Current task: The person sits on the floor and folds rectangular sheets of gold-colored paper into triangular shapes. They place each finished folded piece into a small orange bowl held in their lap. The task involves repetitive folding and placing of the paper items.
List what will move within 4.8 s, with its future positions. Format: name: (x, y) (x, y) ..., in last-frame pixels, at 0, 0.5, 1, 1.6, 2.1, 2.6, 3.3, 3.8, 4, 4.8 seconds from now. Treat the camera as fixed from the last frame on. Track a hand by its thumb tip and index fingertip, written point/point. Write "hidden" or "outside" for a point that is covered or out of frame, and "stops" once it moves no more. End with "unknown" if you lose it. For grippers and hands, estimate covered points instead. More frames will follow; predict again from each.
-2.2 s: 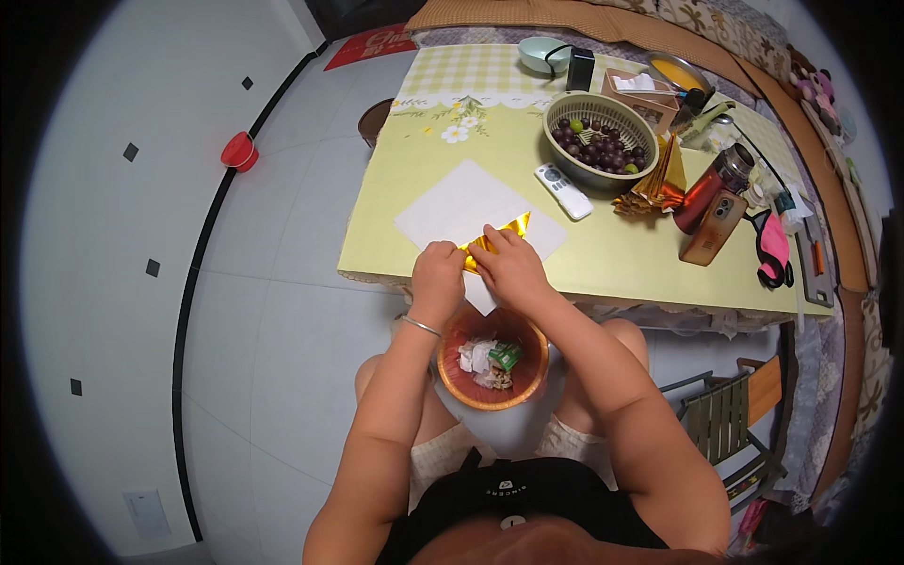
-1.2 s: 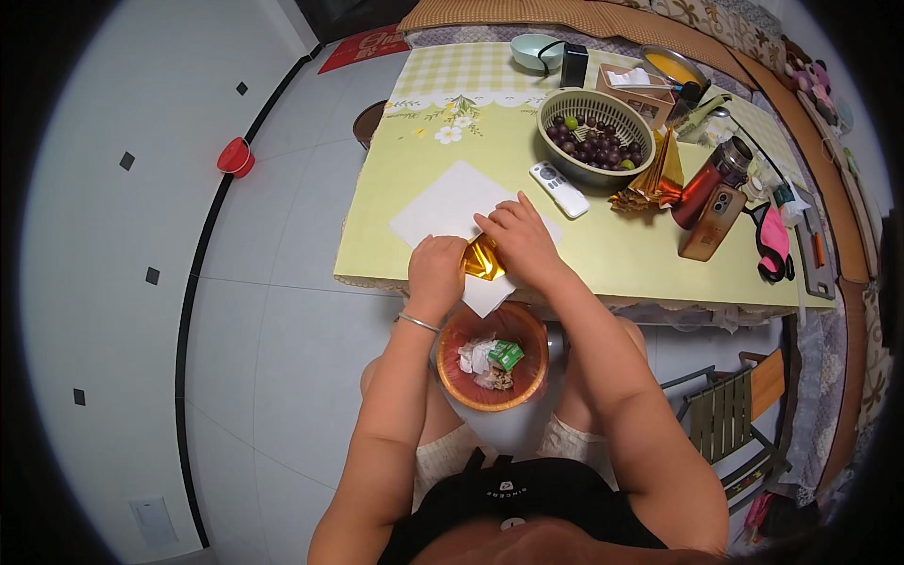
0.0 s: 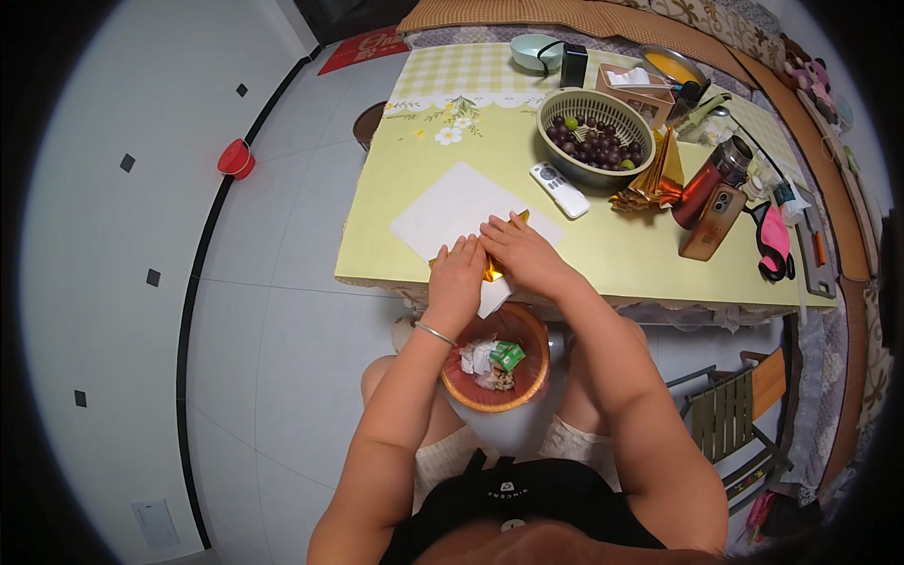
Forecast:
triangular folded gold paper: (489, 263) (484, 254) (484, 254) (484, 257) (486, 259) (476, 245) (473, 214) (474, 217) (474, 214) (480, 220)
left hand: (471, 270)/(478, 243) (472, 287)/(453, 255) (472, 289)/(450, 257) (479, 287)/(468, 253) (467, 282)/(456, 258) (446, 260)/(445, 257) (429, 241)/(425, 238) (423, 238)/(423, 234) (429, 240)/(427, 227) (439, 240)/(440, 245)
right hand: (499, 258)/(483, 237) (511, 251)/(508, 218) unknown

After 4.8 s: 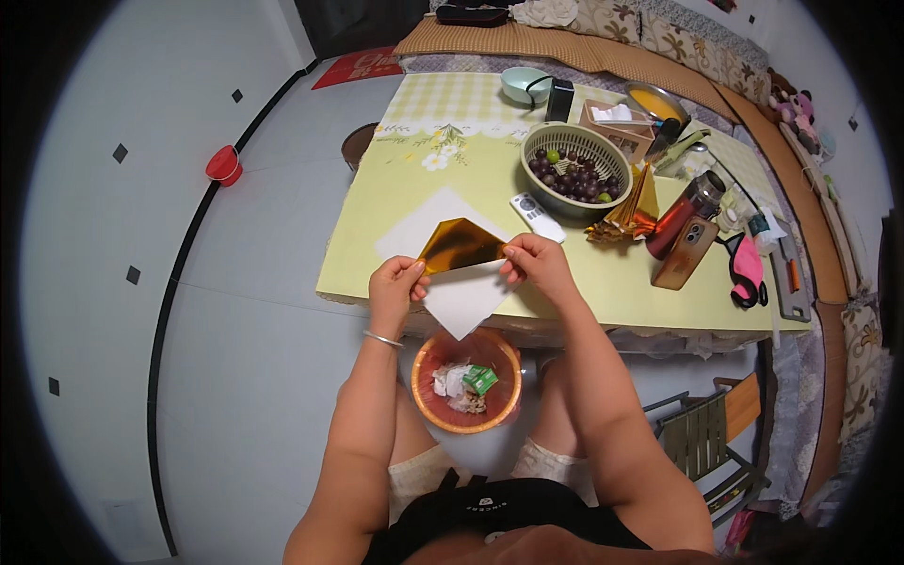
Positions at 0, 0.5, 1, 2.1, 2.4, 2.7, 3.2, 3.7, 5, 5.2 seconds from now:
triangular folded gold paper: (460, 246) (466, 248) (469, 254) (546, 172) (642, 185) (646, 190) (646, 200) (648, 197) hidden hidden
rectangular gold foil sheet with white back: (460, 282) (460, 282) (460, 282) (460, 282) (460, 282) (460, 282) (460, 282) (460, 282) (435, 243) (431, 244)
left hand: (420, 263)/(421, 267) (424, 266)/(423, 269) (430, 272)/(429, 274) (426, 269)/(427, 262) (425, 272)/(428, 267) (429, 274)/(429, 268) (432, 276)/(432, 269) (474, 311)/(462, 286) (414, 284)/(413, 279) (412, 283)/(409, 284)
right hand: (506, 248)/(503, 256) (511, 253)/(507, 262) (515, 259)/(514, 270) (568, 221)/(558, 227) (635, 225)/(625, 223) (642, 227)/(634, 228) (632, 219)/(626, 220) (644, 221)/(627, 228) (509, 262)/(507, 260) (506, 262)/(504, 262)

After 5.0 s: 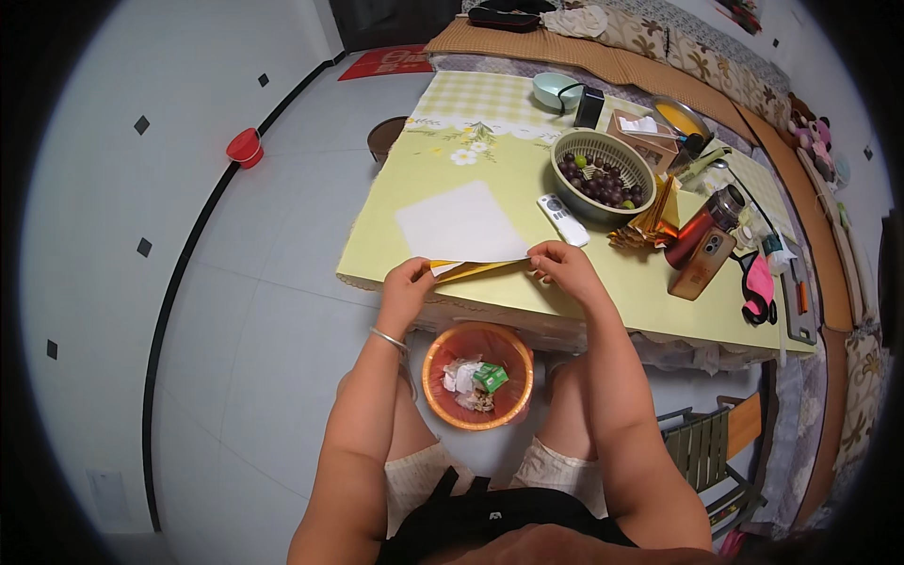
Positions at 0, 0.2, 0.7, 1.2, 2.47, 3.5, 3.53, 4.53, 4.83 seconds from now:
rectangular gold foil sheet with white back: (465, 233) (461, 233) (458, 234) (482, 238) (478, 287) (478, 239) stops
left hand: (436, 274)/(436, 269) (435, 273)/(432, 274) (435, 276)/(437, 268) (478, 282)/(479, 274) (432, 281)/(431, 281) (435, 257)/(420, 237) (435, 257)/(421, 237) (438, 257)/(431, 242) (437, 256)/(431, 241)
right hand: (532, 259)/(530, 258) (530, 259)/(527, 260) (524, 266)/(524, 244) (497, 286)/(487, 271) (523, 295)/(523, 272) (530, 239)/(538, 247) stops

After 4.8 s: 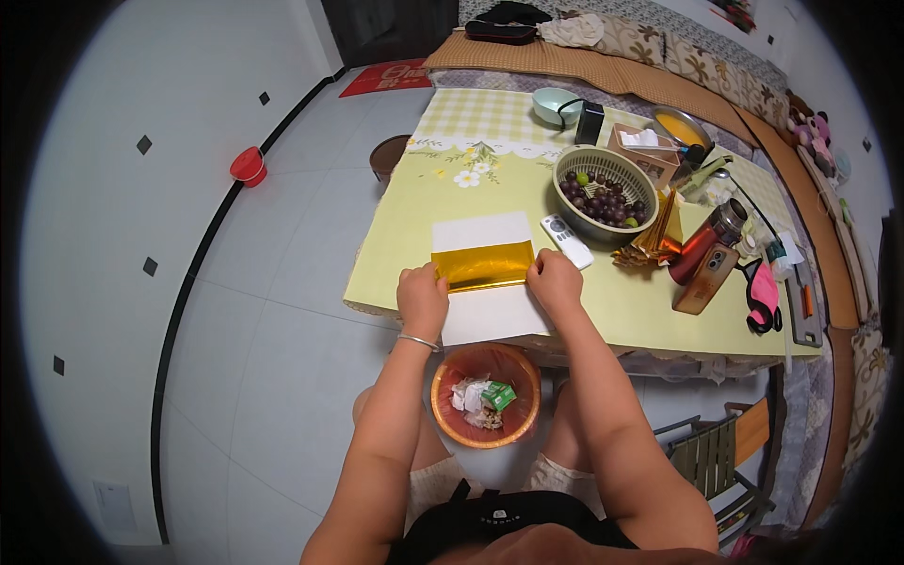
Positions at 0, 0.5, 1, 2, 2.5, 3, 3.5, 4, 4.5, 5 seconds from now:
left hand: (442, 280)/(436, 266) (477, 296)/(475, 271) (499, 329)/(495, 281) (453, 304)/(441, 282) (452, 283)/(436, 251) (443, 270)/(434, 255) (432, 256)/(433, 257) (446, 262)/(445, 252) (443, 264)/(447, 265) (443, 271)/(441, 276)
right hand: (536, 265)/(540, 268) (536, 266)/(540, 268) (538, 267)/(542, 261) (496, 310)/(516, 262) (509, 280)/(511, 264) (512, 276)/(515, 260) (514, 277)/(515, 261) (536, 262)/(552, 241) (539, 254)/(535, 257) (538, 260)/(536, 266)

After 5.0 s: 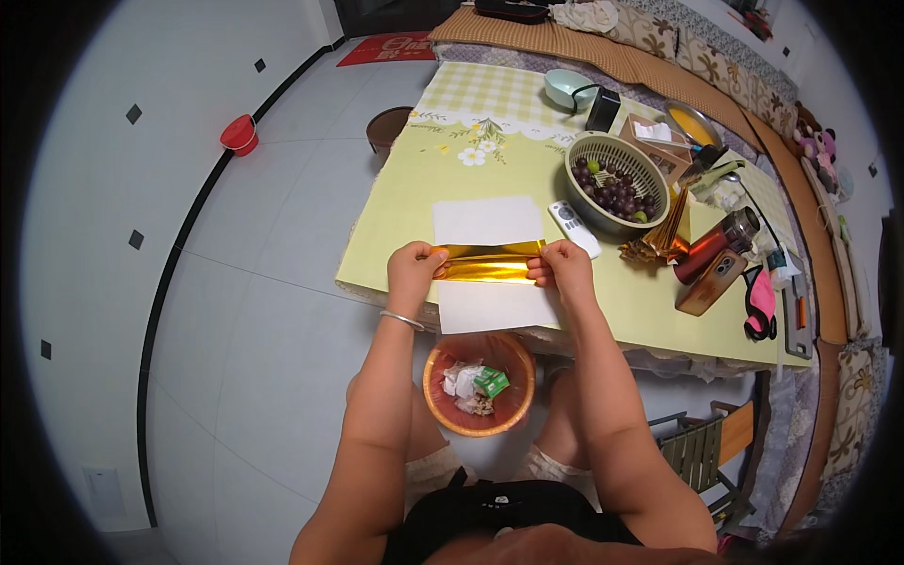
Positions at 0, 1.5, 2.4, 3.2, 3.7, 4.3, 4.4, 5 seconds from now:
rectangular gold foil sheet with white back: (489, 263) (485, 277) (491, 275) stops
left hand: (443, 252)/(441, 258) (452, 295)/(439, 280) (443, 277)/(441, 274) (453, 282)/(440, 287) (453, 289)/(439, 294) (456, 291)/(453, 278) (460, 288)/(476, 269) (461, 293)/(485, 280)
right hand: (544, 247)/(541, 253) (542, 264)/(546, 274) (545, 262)/(547, 271) (550, 274)/(554, 278) (551, 274)/(554, 277) (549, 275)/(554, 276) (548, 275)/(552, 274) (482, 326)/(491, 274)

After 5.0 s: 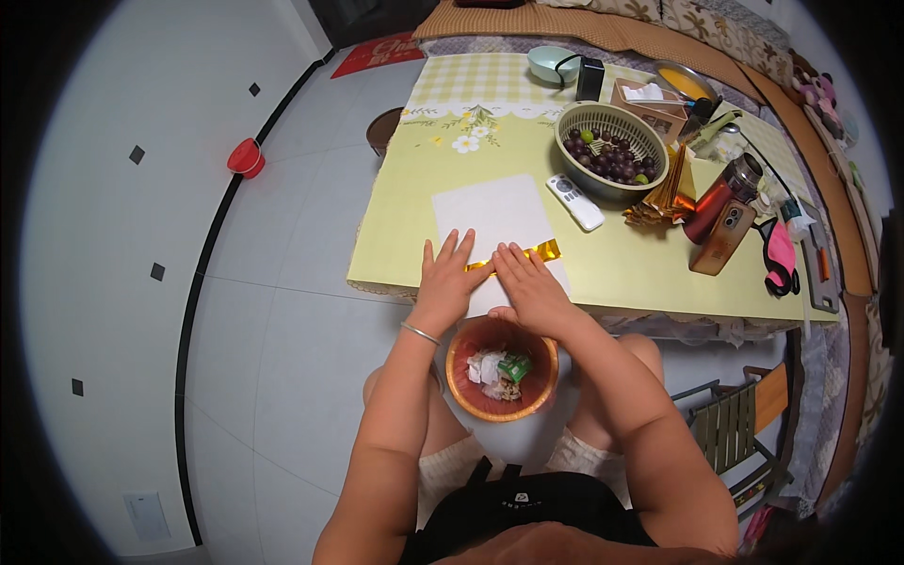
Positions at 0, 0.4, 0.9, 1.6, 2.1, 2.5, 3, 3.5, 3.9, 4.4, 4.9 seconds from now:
rectangular gold foil sheet with white back: (506, 260) (506, 260) (500, 252) (488, 251) (466, 263) (484, 263) (515, 238) stops
white-backed gold foil sheet: (494, 227) (494, 227) (494, 227) (499, 234) (508, 257) (527, 263) (502, 232) (492, 227) (503, 271) (505, 262) (496, 262)
left hand: (470, 278)/(492, 263) (499, 300)/(485, 254) (500, 306)/(459, 258) (505, 315)/(503, 304) (493, 286)/(496, 287) (486, 301)/(493, 296) (548, 311)/(535, 280) (502, 301)/(501, 297) (489, 288)/(485, 286) (469, 279)/(464, 276) (541, 318)/(516, 268)
right hand: (494, 309)/(497, 257) (506, 317)/(501, 258) (521, 306)/(537, 238) (531, 284)/(542, 271) (521, 329)/(520, 315) (568, 321)/(557, 284) (555, 306)/(555, 296) (539, 300)/(531, 290) (538, 290)/(536, 277) (544, 247)/(549, 240) (541, 250)/(547, 240)

